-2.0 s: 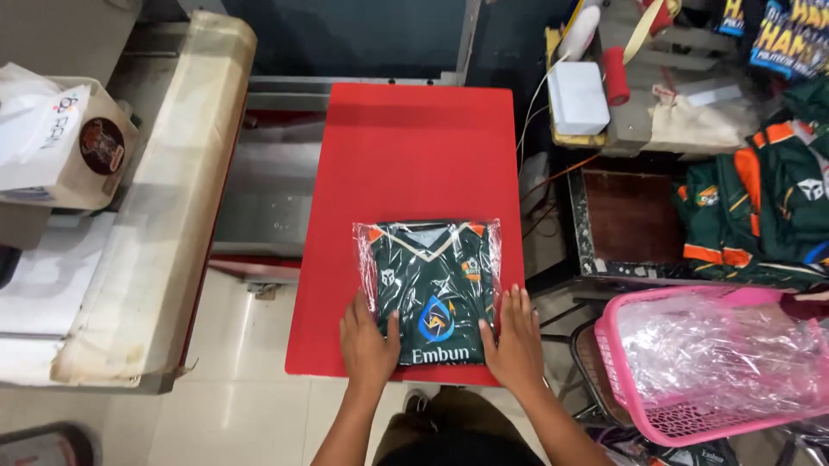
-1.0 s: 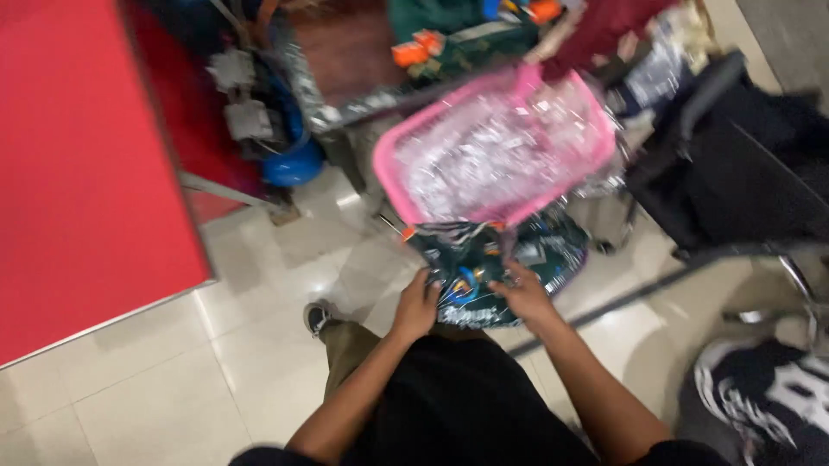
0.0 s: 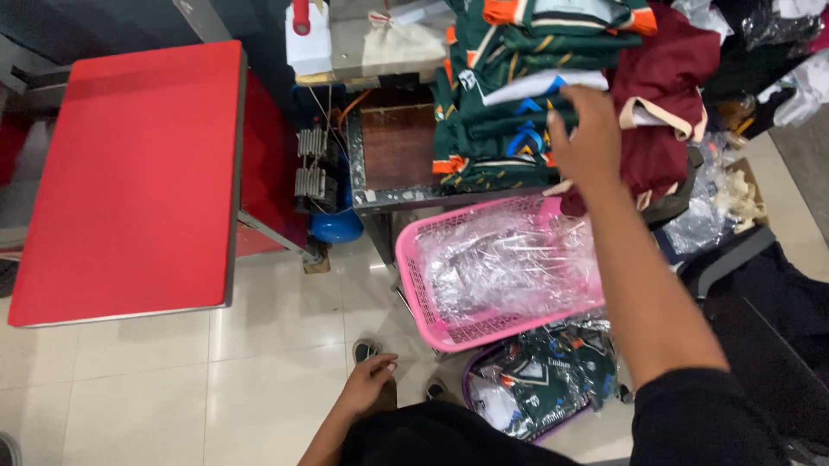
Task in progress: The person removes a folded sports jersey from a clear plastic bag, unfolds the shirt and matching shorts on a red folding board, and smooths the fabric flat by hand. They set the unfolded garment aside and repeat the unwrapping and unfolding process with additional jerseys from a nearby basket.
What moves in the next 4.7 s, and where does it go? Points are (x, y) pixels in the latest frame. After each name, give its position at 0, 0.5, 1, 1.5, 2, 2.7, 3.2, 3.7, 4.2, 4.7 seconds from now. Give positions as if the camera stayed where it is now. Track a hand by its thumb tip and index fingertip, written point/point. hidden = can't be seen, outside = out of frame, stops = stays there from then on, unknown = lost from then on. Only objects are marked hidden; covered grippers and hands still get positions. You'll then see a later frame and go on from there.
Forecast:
green and orange jersey shirt: (563, 19) outside (355, 36) (276, 213) (284, 240) (168, 231) (238, 246) (221, 251) (249, 249) (220, 250)
left hand: (399, 361)/(403, 351) (342, 315)/(360, 308) (229, 161)/(298, 157) (188, 219)/(187, 205) (171, 242)/(176, 218) outside/(67, 199) (86, 260)/(90, 234) (86, 257)/(89, 240) (60, 256)/(46, 221) (94, 224)/(87, 209)
right hand: (551, 116)/(562, 89) outside outside (293, 212)/(277, 195) (289, 213)/(287, 214) (97, 203)/(104, 206) (298, 227)/(312, 213) (162, 227)/(166, 206) (356, 213)/(360, 201) (299, 230)/(296, 211)

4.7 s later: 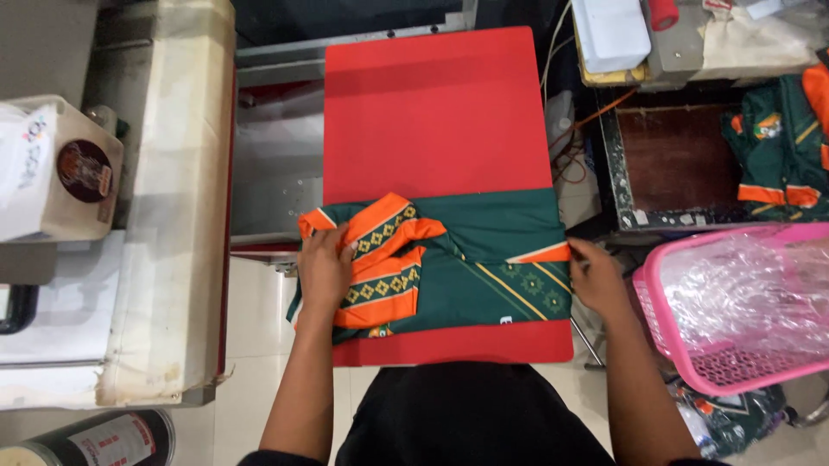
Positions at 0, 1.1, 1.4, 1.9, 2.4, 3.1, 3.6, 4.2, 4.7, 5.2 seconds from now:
green and orange jersey shirt: (437, 263) (434, 221) (428, 219) (428, 216) (441, 258) (439, 267) (438, 255) (437, 244) stops
green shorts with orange stripe: hidden (446, 222) (446, 222) (446, 222) (446, 222) (446, 222) (452, 248) (449, 240) (444, 238) (456, 230)
left hand: (354, 242)/(344, 224) (375, 309)/(379, 281) (365, 290)/(366, 271) (362, 335)/(365, 318) (381, 446)/(393, 422) (360, 459)/(378, 435) outside/(384, 414) (363, 308)/(367, 287) (336, 316)/(303, 295) (383, 374)/(376, 356)
right hand: (568, 258)/(564, 235) (571, 265)/(564, 232) (559, 232)/(557, 223) (557, 235)/(549, 213) (581, 356)/(584, 348) (559, 367)/(582, 334) (561, 342)/(574, 314) (570, 254)/(569, 245) (574, 247)/(578, 247) (540, 340)/(530, 329)

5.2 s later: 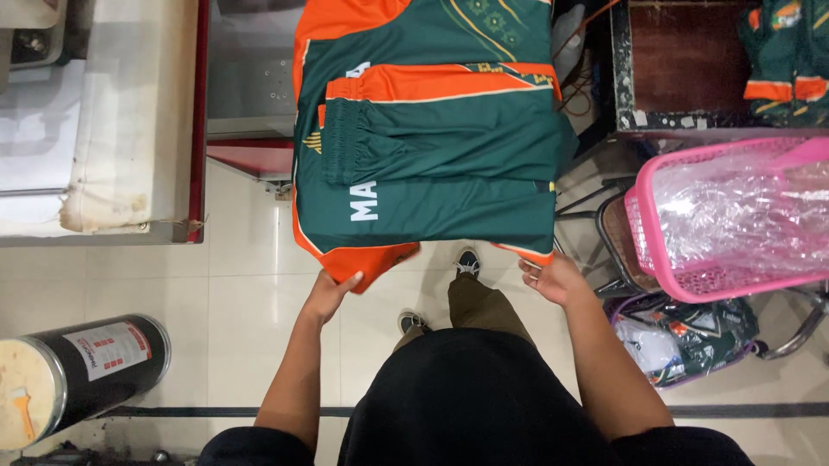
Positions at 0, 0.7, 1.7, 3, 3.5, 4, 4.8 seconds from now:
green and orange jersey shirt: (427, 136) (443, 184) (426, 109) (429, 118) (441, 135) (430, 112) (432, 142)
left hand: (367, 266)/(361, 254) (300, 294)/(315, 287) (305, 164)/(288, 149) (325, 156)/(297, 116) outside (253, 3)/outside (347, 189)/(342, 176)
right hand: (527, 241)/(518, 232) (619, 274)/(624, 265) (531, 79)/(533, 71) (469, 133)/(466, 115) (544, 24)/(540, 18) (611, 74)/(616, 70) (578, 150)/(579, 141)

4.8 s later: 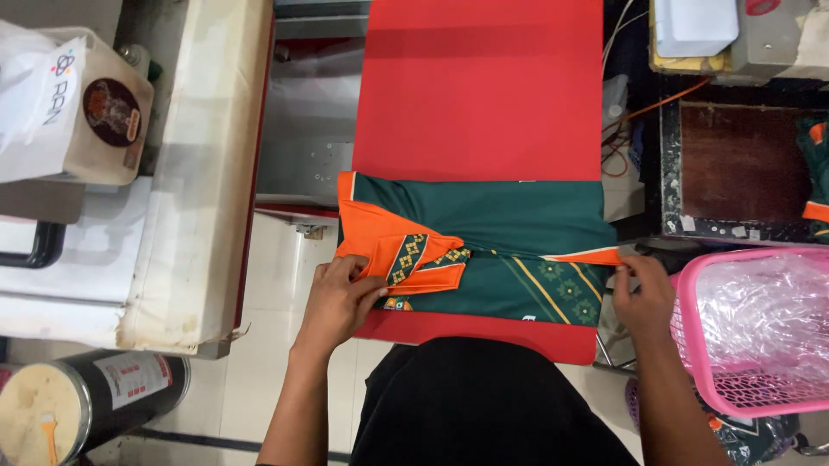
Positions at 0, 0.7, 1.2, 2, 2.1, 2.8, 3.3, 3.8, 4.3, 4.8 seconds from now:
green and orange jersey shirt: (473, 249) (472, 251) (471, 251) (473, 250) (469, 249) (463, 257) (459, 253) (531, 251) (469, 248) (469, 254)
left hand: (385, 295)/(382, 283) (394, 200)/(406, 201) (372, 229)/(372, 211) (350, 177)/(342, 180) (344, 183)/(338, 184) (383, 271)/(398, 251) (510, 306)/(513, 261) (543, 268)/(557, 226) (555, 282)/(548, 237) (572, 295)/(583, 233)
right hand: (622, 264)/(624, 257) (617, 273)/(611, 263) (438, 261)/(429, 229) (602, 182)/(611, 180) (611, 185)/(619, 189) (600, 292)/(603, 287) (552, 233)/(531, 229) (799, 284)/(779, 233) (595, 272)/(602, 239) (629, 235)/(587, 234)

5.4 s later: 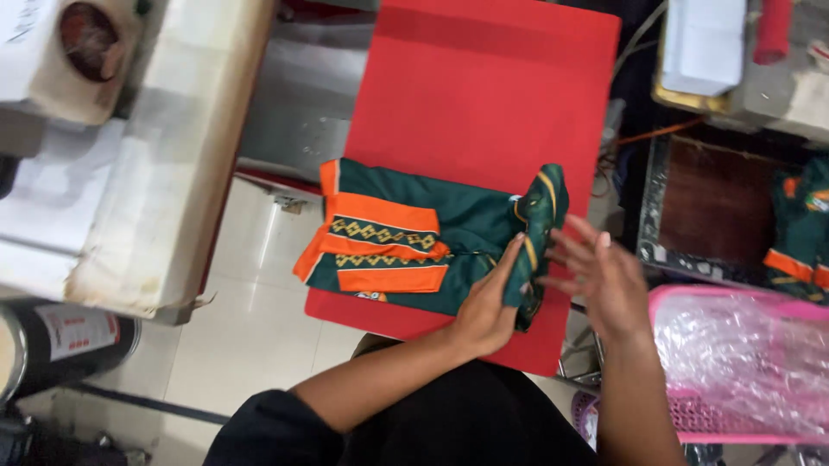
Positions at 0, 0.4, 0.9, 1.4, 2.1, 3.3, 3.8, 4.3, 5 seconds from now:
green and orange jersey shirt: (434, 243) (401, 227) (403, 229) (499, 151) (459, 200) stops
clear plastic bag: hidden hidden hidden hidden hidden (777, 385) (785, 380) (821, 392) (744, 396)
left hand: (518, 293)/(519, 235) (347, 263)/(373, 236) (320, 247)/(313, 238) (398, 209)/(414, 203) (476, 176)/(473, 138) (700, 427)/(705, 412) (709, 400)/(712, 385) (735, 385)/(726, 332) (710, 424)/(724, 411)
right hand: (605, 236)/(575, 219) (418, 149)/(430, 160) (364, 168)/(374, 155) (586, 178)/(583, 166) (473, 170)/(493, 131) (794, 359)/(823, 329) (802, 352)/(800, 334) outside (748, 378)/(732, 368)

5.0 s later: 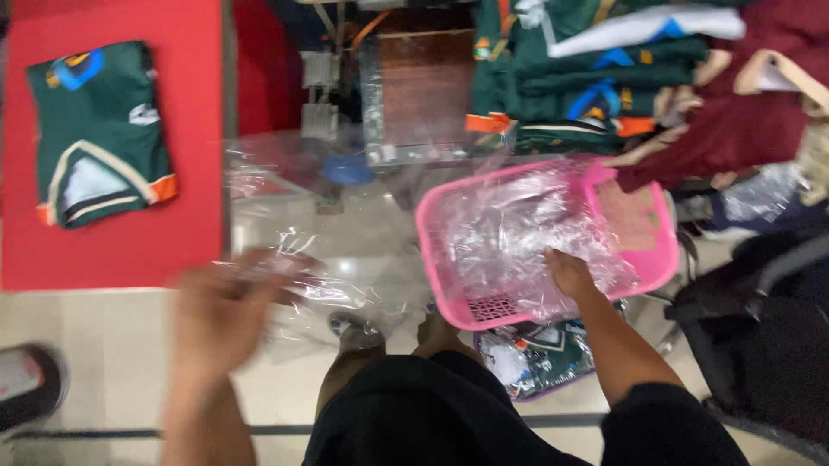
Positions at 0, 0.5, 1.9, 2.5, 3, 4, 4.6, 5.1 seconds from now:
green and orange jersey shirt: (101, 133) (101, 133) (152, 128) (169, 172) (166, 166) (152, 144) (181, 221) (185, 275)
clear plastic bag: (330, 239) (171, 183) (162, 84) (181, 119) (177, 117) (155, 107) (136, 87) (144, 93)
left hand: (285, 273)/(299, 257) (81, 232)/(87, 214) (128, 202)/(110, 185) (127, 235)/(118, 225) (147, 229)/(148, 226) (73, 244)/(69, 230) (43, 167)/(42, 137) (31, 187)/(43, 142)
right hand: (535, 247)/(533, 244) (443, 185)/(445, 166) (220, 170)/(237, 163) (231, 208)/(247, 186) (201, 237)/(197, 194) (167, 216)/(155, 186) (238, 277)/(207, 252) (257, 298)/(245, 277)

